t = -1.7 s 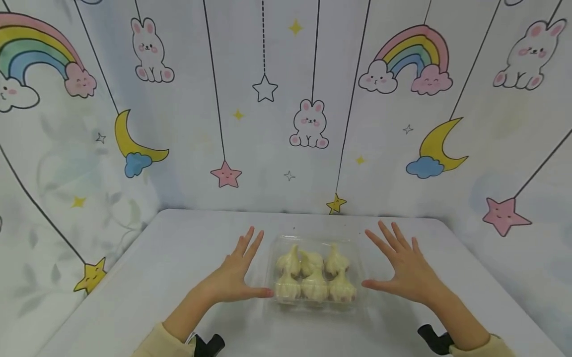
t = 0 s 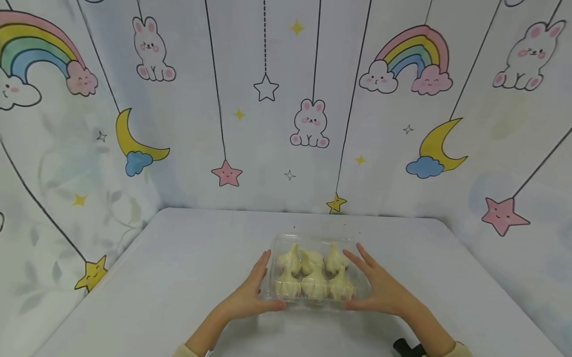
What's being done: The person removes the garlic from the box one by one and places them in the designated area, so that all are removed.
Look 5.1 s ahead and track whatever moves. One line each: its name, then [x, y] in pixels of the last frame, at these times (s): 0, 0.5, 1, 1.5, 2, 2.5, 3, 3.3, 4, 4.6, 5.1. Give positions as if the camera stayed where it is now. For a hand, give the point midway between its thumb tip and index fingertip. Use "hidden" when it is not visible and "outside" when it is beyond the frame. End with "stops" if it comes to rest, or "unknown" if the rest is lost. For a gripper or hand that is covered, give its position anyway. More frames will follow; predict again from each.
clear plastic clamshell box: [315, 273] [312, 272] [303, 271] [299, 271] stops
garlic bulb: [290, 262] [288, 261] [279, 260] stops
garlic bulb: [312, 261] [310, 261] [302, 259] stops
left hand: [278, 277] [276, 277] [267, 276] [264, 275] [265, 274] [263, 273] [257, 273] stops
right hand: [346, 277] [342, 278] [334, 275] [333, 275] [336, 274] [335, 276] stops

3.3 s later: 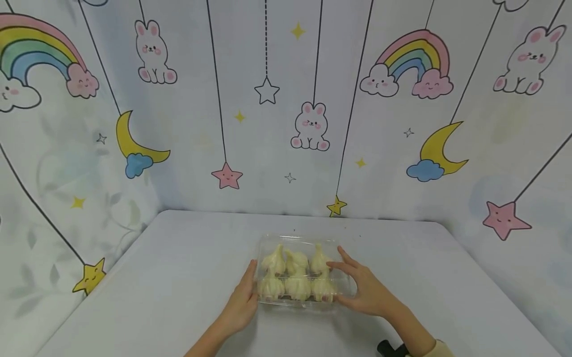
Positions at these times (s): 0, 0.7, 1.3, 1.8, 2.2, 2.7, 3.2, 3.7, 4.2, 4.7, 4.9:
left hand: [257, 276] [257, 276] [257, 276] [256, 276] [258, 278] [257, 277] [253, 272] [257, 270] [268, 265] [274, 274] [273, 274]
right hand: [333, 282] [332, 280] [330, 280] [331, 280] [333, 280] [334, 279] [338, 264] [341, 241] [346, 229] [350, 220] [345, 220]

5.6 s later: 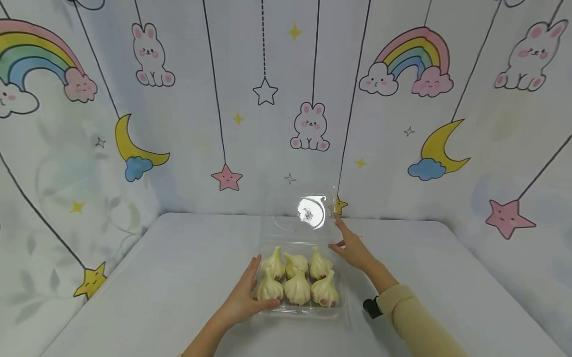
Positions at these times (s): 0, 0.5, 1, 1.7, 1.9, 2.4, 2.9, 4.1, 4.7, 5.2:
right hand: [334, 230] [334, 233] [335, 235] [332, 235] [327, 242] [312, 253] [296, 253] [276, 259] stops

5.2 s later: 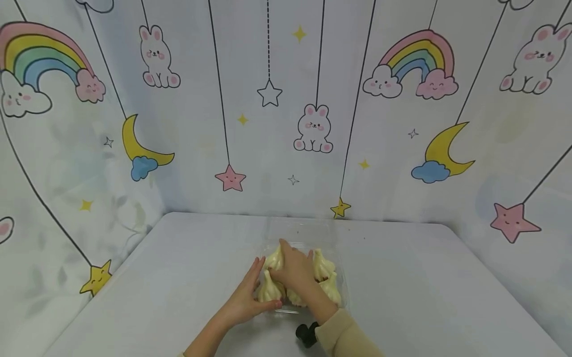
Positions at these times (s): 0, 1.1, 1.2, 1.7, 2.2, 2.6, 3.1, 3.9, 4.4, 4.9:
garlic bulb: [276, 259] [288, 249] [289, 249] [303, 251] [316, 253] [331, 252] [345, 250] [367, 252] [366, 259] [363, 265]
right hand: [277, 255] [287, 246] [289, 246] [303, 246] [319, 249] [333, 249] [350, 248] [373, 250] [371, 258] [369, 265]

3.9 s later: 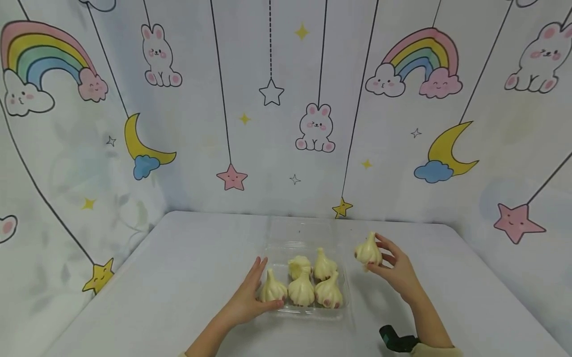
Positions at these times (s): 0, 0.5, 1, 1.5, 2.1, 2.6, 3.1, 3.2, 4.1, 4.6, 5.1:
garlic bulb: [368, 252] [367, 259] [365, 266] stops
right hand: [375, 250] [373, 258] [371, 265] [371, 266] [377, 261] [380, 254] [368, 254] [365, 255] [344, 255] [321, 252] [307, 257]

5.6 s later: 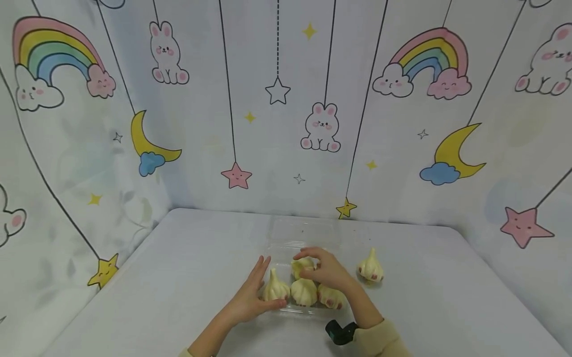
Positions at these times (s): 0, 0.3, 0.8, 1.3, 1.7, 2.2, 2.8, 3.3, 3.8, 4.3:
garlic bulb: [303, 267] [303, 267] [302, 265] [299, 263] [298, 261] [304, 257] [319, 250] [330, 250] [352, 251] [368, 251]
right hand: [299, 267] [296, 269] [294, 264] [294, 261] [294, 258] [300, 253] [319, 245] [332, 246] [354, 246] [370, 245]

